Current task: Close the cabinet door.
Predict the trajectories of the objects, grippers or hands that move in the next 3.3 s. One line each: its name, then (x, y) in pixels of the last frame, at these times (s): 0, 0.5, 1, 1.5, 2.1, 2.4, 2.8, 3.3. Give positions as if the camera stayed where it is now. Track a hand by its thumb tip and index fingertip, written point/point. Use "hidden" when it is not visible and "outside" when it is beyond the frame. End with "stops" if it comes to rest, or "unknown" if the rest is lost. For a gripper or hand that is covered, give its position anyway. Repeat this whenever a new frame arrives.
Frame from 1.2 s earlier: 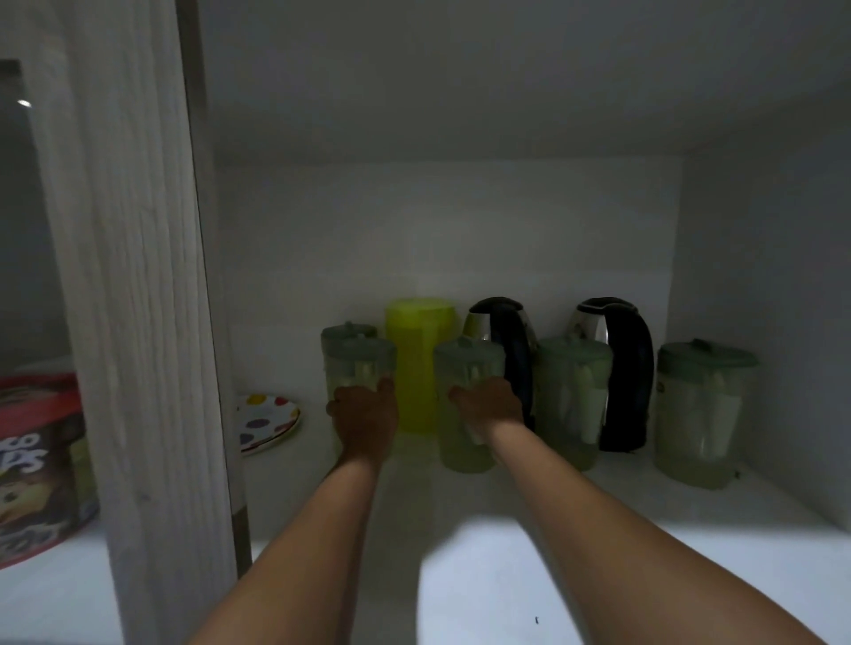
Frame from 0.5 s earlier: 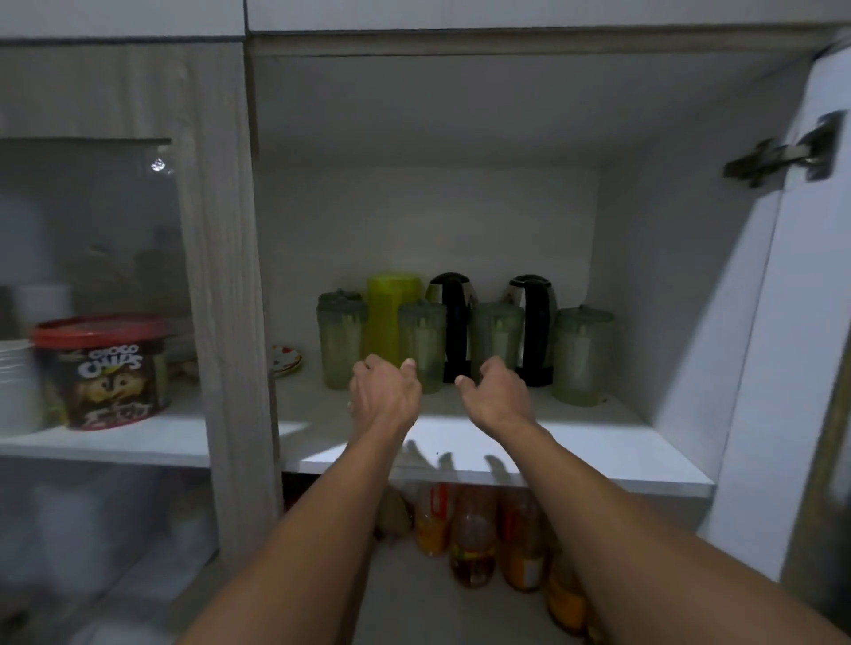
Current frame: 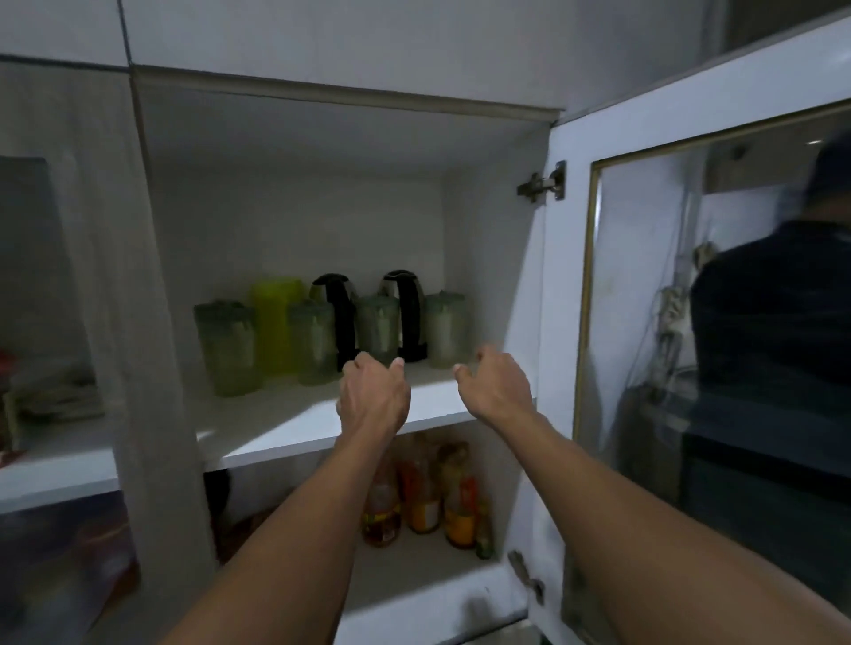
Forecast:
wooden cabinet door with glass panel: (711, 386) (711, 386) (711, 386) (788, 419) (714, 449) (527, 463) (432, 369) (425, 346)
left hand: (395, 359)/(367, 362) (747, 463)/(677, 436) outside outside outside outside/(453, 644) (210, 505)/(187, 470) (203, 425)/(185, 404)
right hand: (456, 362)/(476, 353) outside outside outside outside (404, 447)/(503, 370) (141, 344)/(107, 276) (153, 315)/(140, 281)

